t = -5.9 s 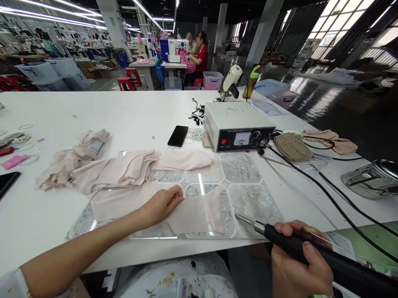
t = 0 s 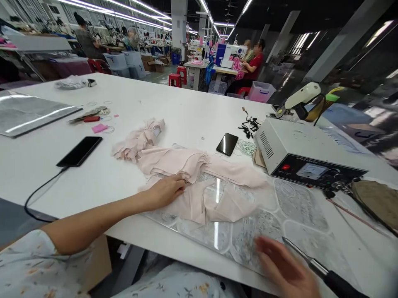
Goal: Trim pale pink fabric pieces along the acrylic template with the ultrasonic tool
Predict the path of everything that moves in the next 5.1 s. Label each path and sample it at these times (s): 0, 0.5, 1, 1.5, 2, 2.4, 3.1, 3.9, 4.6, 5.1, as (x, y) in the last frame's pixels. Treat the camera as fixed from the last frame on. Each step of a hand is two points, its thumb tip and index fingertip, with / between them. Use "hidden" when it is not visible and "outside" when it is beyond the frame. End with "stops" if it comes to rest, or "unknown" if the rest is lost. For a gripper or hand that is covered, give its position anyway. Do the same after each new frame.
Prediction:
black ultrasonic tool with metal tip: (345, 287) (345, 287) (345, 287) (345, 287) (345, 287) (345, 287) (345, 287) (345, 287) (345, 287) outside
pale pink fabric piece: (185, 203) (182, 206) (182, 189) (181, 195) (168, 182) (177, 159) hidden hidden hidden hidden
pale pink fabric piece: (231, 204) (231, 204) (231, 204) (231, 204) (231, 204) (231, 204) (242, 199) (238, 219) (223, 212) (223, 212)
left hand: (182, 190)/(181, 193) (184, 195)/(182, 201) (174, 182)/(176, 189) (167, 200)/(168, 205) (161, 162)/(167, 165) (159, 145)/(164, 146) (217, 207)/(212, 209) (222, 215)/(228, 213) (236, 217)/(249, 225) (246, 226)/(262, 238)
right hand: (243, 248)/(244, 231) (213, 213)/(208, 190) (206, 195)/(199, 196) (196, 214)/(190, 206) (192, 188)/(191, 197) (202, 148)/(204, 148) (268, 217)/(260, 204) (258, 227)/(254, 210) (299, 264)/(295, 272) outside

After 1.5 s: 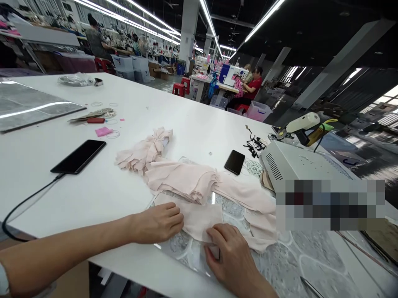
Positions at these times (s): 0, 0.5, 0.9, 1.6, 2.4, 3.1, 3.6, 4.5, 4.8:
black ultrasonic tool with metal tip: (312, 289) (312, 289) (312, 289) (312, 289) (312, 289) (312, 289) outside outside outside
pale pink fabric piece: (193, 219) (184, 205) (189, 175) hidden hidden hidden hidden hidden hidden
pale pink fabric piece: (260, 232) (260, 232) (260, 232) (265, 231) (260, 255) (239, 242) stops
left hand: (178, 225)/(179, 230) (179, 181)/(185, 185) (172, 159)/(175, 159) (231, 235)/(227, 237) (240, 246)/(245, 244) (255, 250)/(269, 260) (267, 263)/(285, 279) (267, 264)/(277, 275) (267, 263)/(276, 271)
right hand: (211, 244)/(206, 234) (211, 213)/(208, 224) (217, 166)/(216, 165) (286, 251)/(275, 234) (277, 263)/(272, 242) outside outside outside outside

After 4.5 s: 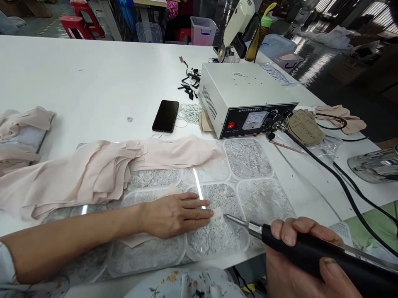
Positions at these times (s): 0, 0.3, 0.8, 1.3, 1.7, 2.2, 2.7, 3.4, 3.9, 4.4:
black ultrasonic tool with metal tip: (326, 259) (325, 256) (327, 257) (330, 258) (326, 251) (331, 260) (334, 262) (314, 257) (315, 257) (310, 265)
left hand: (196, 228)/(210, 227) (196, 228)/(210, 223) (196, 228)/(211, 223) (196, 227)/(210, 222) (196, 227)/(210, 222) (197, 227)/(210, 222) (190, 231)/(203, 226) stops
right hand: (327, 258)/(318, 238) (319, 254)/(311, 237) (316, 251)/(307, 235) (311, 243)/(307, 237) (304, 239)/(302, 230) (310, 247)/(307, 236) (305, 244)/(303, 234) (283, 239)/(280, 231) (283, 242)/(282, 236) (281, 252)/(279, 245)

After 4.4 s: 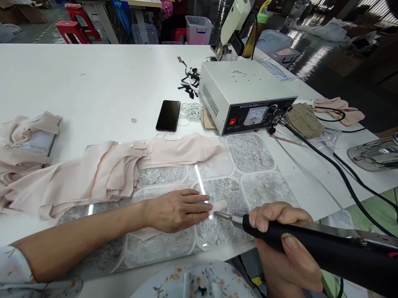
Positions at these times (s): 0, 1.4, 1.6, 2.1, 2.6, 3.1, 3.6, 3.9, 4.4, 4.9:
black ultrasonic tool with metal tip: (314, 244) (362, 219) (361, 217) (361, 215) (363, 214) (365, 213) (351, 233) (341, 230) (340, 227) (335, 230)
pale pink fabric piece: (175, 216) (186, 217) (186, 213) (184, 210) stops
left hand: (199, 223)/(210, 217) (217, 209)/(221, 205) (215, 210)/(216, 207) (211, 209)/(212, 207) (211, 208)/(206, 203) (209, 208)/(207, 203) (208, 210)/(206, 207) stops
right hand: (287, 233)/(285, 227) (307, 197)/(307, 192) (303, 195)/(307, 188) (304, 193)/(305, 187) (305, 192)/(304, 186) (305, 194)/(304, 187) (302, 215)/(299, 202) (297, 213)/(294, 200) (292, 211)/(291, 203) (289, 215)/(286, 205)

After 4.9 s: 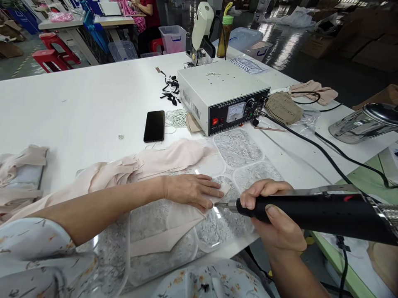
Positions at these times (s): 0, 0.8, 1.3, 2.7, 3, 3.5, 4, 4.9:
black ultrasonic tool with metal tip: (308, 211) (297, 220) (294, 221) (337, 221) (318, 206) (301, 192) (288, 188) (292, 190)
pale pink fabric piece: (182, 218) (182, 218) (182, 218) (211, 217) stops
left hand: (205, 212)/(205, 211) (205, 212)/(204, 214) (205, 213)/(204, 214) (205, 238)/(213, 221) (204, 232)/(213, 216) (205, 222)/(211, 211) (202, 212)/(201, 212) (200, 212)/(202, 209)
right hand: (270, 204)/(266, 195) (261, 211)/(260, 205) (259, 215)/(257, 209) (300, 208)/(295, 198) (292, 201)/(284, 191) (275, 186)/(271, 177) (265, 184)/(261, 177) (267, 184)/(264, 174)

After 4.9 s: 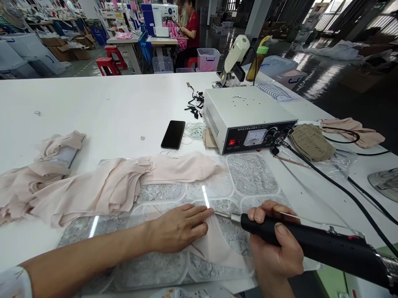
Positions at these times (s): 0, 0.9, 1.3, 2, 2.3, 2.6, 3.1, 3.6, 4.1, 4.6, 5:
black ultrasonic tool with metal tip: (308, 242) (310, 244) (309, 242) (308, 239) (308, 239) (308, 239) (309, 238) (308, 238) (308, 239) (315, 245) (310, 241)
left hand: (199, 231)/(202, 228) (201, 232)/(202, 230) (201, 231)/(201, 229) (201, 230)/(202, 229) (201, 230)/(209, 227) (202, 230)/(215, 222) (200, 231)/(215, 225) (197, 230)/(214, 226) (196, 230)/(214, 227) (196, 229)/(213, 225) (197, 231)/(209, 228)
right hand: (279, 224)/(277, 212) (281, 228)/(279, 216) (278, 225)/(278, 214) (275, 220)/(275, 210) (275, 220)/(276, 209) (275, 220)/(275, 208) (276, 219)/(276, 208) (275, 218)/(276, 207) (278, 219)/(278, 208) (287, 229)/(283, 216) (282, 225)/(278, 214)

